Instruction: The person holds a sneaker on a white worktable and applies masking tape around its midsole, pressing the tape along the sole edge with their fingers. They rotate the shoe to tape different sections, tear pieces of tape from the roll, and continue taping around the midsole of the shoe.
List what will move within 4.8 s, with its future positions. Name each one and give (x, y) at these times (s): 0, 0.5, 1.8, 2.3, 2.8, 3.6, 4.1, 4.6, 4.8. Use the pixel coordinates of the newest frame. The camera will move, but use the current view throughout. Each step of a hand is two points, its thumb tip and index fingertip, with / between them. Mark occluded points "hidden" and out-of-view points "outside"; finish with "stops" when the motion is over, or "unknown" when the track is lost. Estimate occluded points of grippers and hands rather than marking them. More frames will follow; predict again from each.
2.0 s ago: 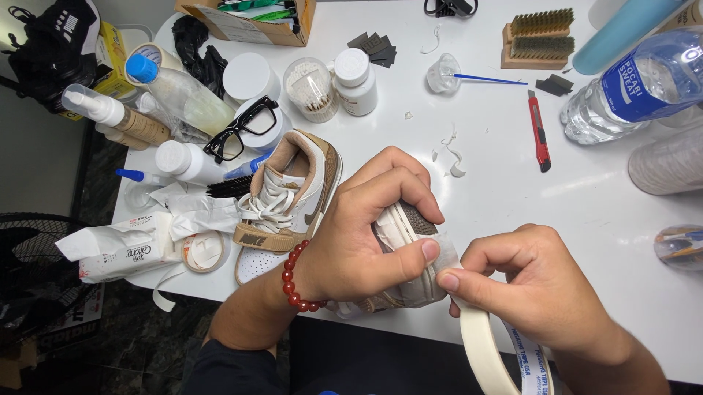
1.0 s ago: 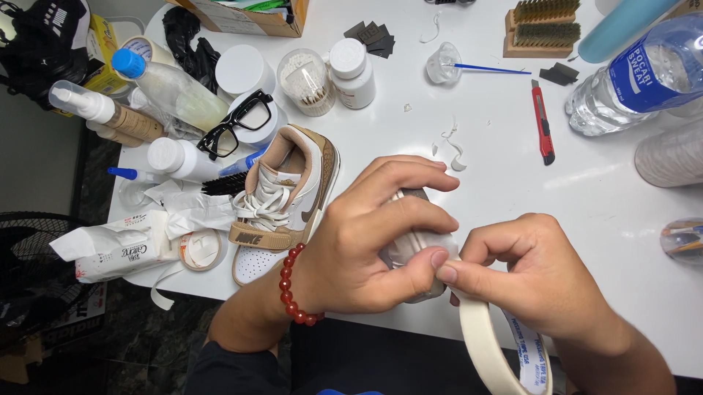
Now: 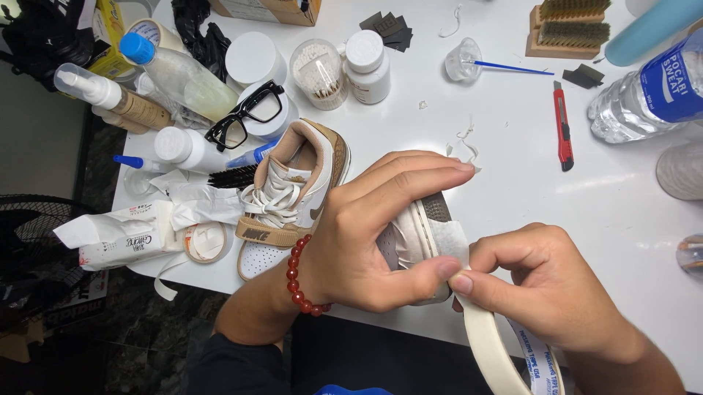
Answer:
white and tan sneaker with taped sole: (413, 241) (410, 240) (418, 234) (419, 232) (411, 224) (411, 224) (408, 230) stops
roll of cream masking tape: (512, 351) (509, 350) (503, 348) (499, 346) (490, 341) (506, 351) (487, 353) (484, 297) (526, 336)
left hand: (445, 259)/(462, 174) (450, 230)/(466, 206) (440, 258)/(451, 210) (446, 254)/(454, 207) (432, 229)/(438, 189) (441, 234)/(441, 193) (436, 237)/(441, 200) (440, 245)/(447, 205) (428, 232)/(443, 200)
right hand: (459, 283)/(465, 301) (459, 277)/(466, 292) (463, 276)/(468, 281) (463, 274)/(471, 282) (455, 262)/(454, 276) (465, 272)/(481, 293) (463, 287)/(466, 287) (488, 280)/(491, 281) (489, 282)/(492, 292)

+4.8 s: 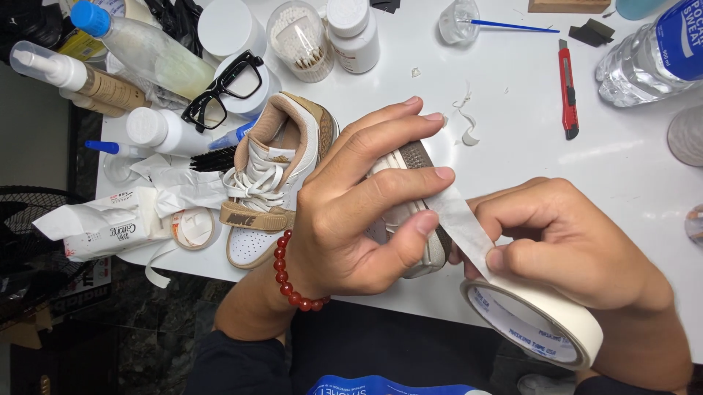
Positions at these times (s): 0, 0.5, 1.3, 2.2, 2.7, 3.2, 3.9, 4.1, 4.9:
white and tan sneaker with taped sole: (406, 213) (398, 217) (399, 228) (401, 245) (401, 245) (401, 249) (406, 245) (413, 242) (417, 249)
roll of cream masking tape: (532, 321) (515, 316) (500, 326) (495, 345) (488, 348) (477, 357) (477, 354) stops
left hand: (426, 214)/(443, 177) (406, 208)/(433, 159) (397, 224)/(437, 176) (446, 217)/(448, 213) (451, 214)/(456, 200) (456, 223)/(465, 205) (458, 210)/(462, 196) (461, 206)/(462, 200) (455, 194)/(459, 184)
right hand: (492, 264)/(494, 275) (454, 254)/(476, 272) (476, 294)/(491, 313) (464, 283)/(464, 307) (464, 289)/(482, 306) (453, 296)/(467, 306) (456, 287)/(469, 296) (458, 283)/(471, 292) (456, 278)/(471, 284)

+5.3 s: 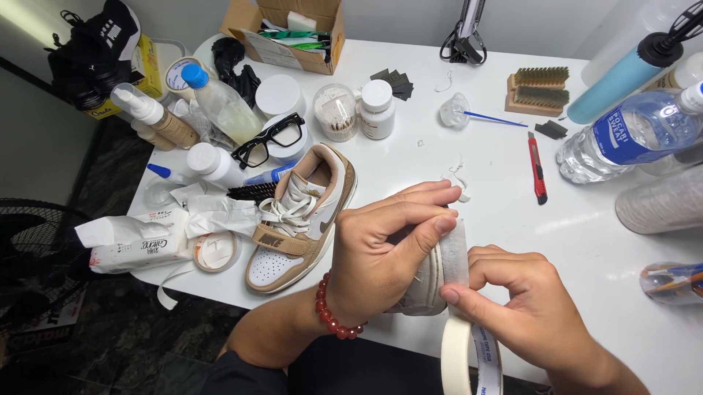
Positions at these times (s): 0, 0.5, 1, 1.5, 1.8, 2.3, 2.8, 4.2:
white and tan sneaker with taped sole: (416, 266) (417, 268) (412, 273) (405, 275) (404, 275) (401, 276) (403, 273) (420, 248)
roll of cream masking tape: (471, 358) (469, 360) (466, 367) (459, 369) (459, 368) (459, 368) (460, 368) (469, 354)
left hand: (445, 222)/(452, 212) (442, 220)/(448, 206) (441, 239)/(446, 230) (434, 234)/(437, 228) (432, 234)/(436, 226) (426, 221)/(429, 214) (424, 221)/(431, 193) (445, 257)/(442, 218)
right hand: (448, 294)/(462, 305) (445, 296)/(467, 311) (443, 308)/(460, 317) (437, 312)/(457, 318) (439, 308)/(458, 317) (437, 317)/(457, 325) (438, 314)/(460, 321) (449, 284)/(465, 299)

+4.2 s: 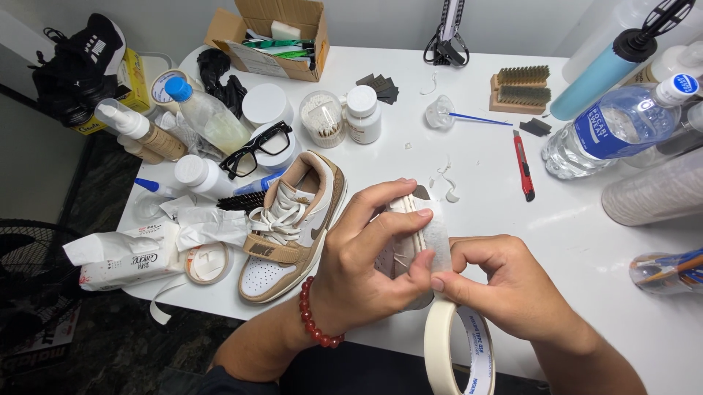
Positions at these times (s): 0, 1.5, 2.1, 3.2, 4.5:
white and tan sneaker with taped sole: (404, 246) (401, 243) (401, 244) (397, 244) (388, 243)
roll of cream masking tape: (459, 349) (466, 342) (476, 348) (451, 303) (455, 320)
left hand: (429, 253)/(424, 215) (409, 241)/(409, 207) (410, 239)/(412, 210) (420, 261)/(399, 201) (404, 247)/(390, 198)
right hand: (438, 282)/(453, 296) (435, 277)/(446, 290) (442, 282)/(453, 300) (439, 278)/(434, 278) (429, 271)/(432, 276)

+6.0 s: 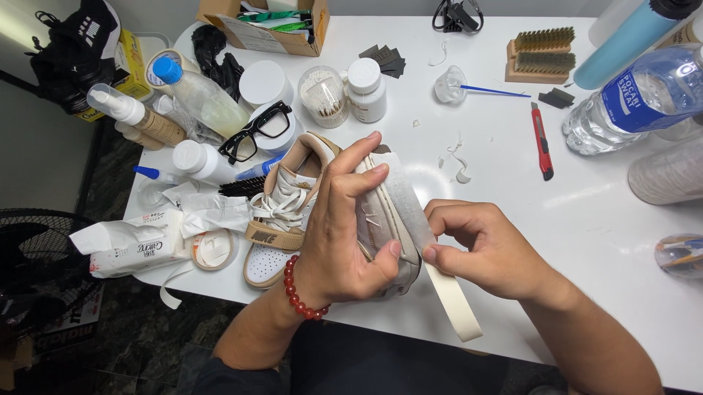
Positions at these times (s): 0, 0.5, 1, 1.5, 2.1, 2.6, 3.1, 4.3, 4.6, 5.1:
roll of cream masking tape: (451, 298) (446, 306) (441, 313) (437, 290) (443, 299) (440, 307) (438, 301) (450, 293) (449, 293) (441, 297)
left hand: (393, 242)/(377, 170) (408, 239)/(370, 157) (415, 247)/(397, 173) (402, 224)/(375, 152) (387, 232)/(376, 156) (397, 235)/(379, 149) (405, 231)/(373, 148) (399, 227)/(377, 161) (397, 225)/(378, 153) (397, 217)/(373, 146)
right hand: (430, 256)/(427, 257) (423, 255)/(433, 262) (416, 260)/(423, 269) (423, 259)/(418, 256) (422, 253)/(423, 262) (421, 252)/(431, 257) (413, 254)/(417, 255) (412, 245)/(423, 261) stops

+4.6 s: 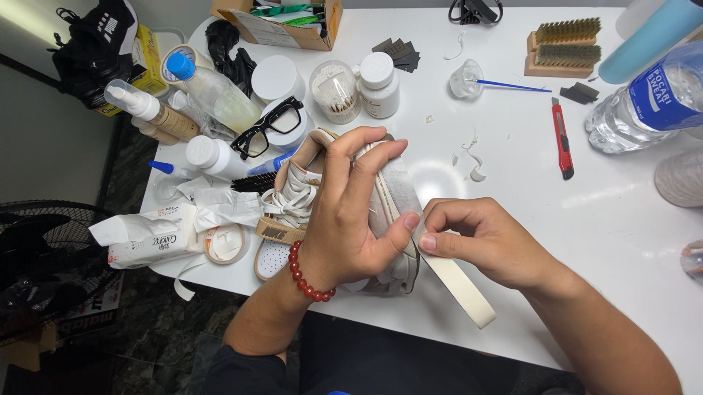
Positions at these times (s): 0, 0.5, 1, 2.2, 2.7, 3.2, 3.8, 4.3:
roll of cream masking tape: (460, 289) (452, 292) (453, 296) (459, 280) (458, 296) (443, 294) (442, 281) (451, 282)
left hand: (411, 217)/(395, 144) (412, 209)/(391, 136) (411, 210)/(392, 136) (417, 218)/(399, 164) (418, 237)/(394, 154) (422, 247)/(397, 197) (418, 225)/(393, 156) (412, 231)/(389, 151)
right hand: (425, 242)/(433, 256) (428, 241)/(439, 252) (429, 241)/(442, 252) (429, 244)/(426, 234) (432, 260)/(428, 245) (434, 271)/(438, 258) (433, 254)/(434, 242) (443, 252)/(444, 249)

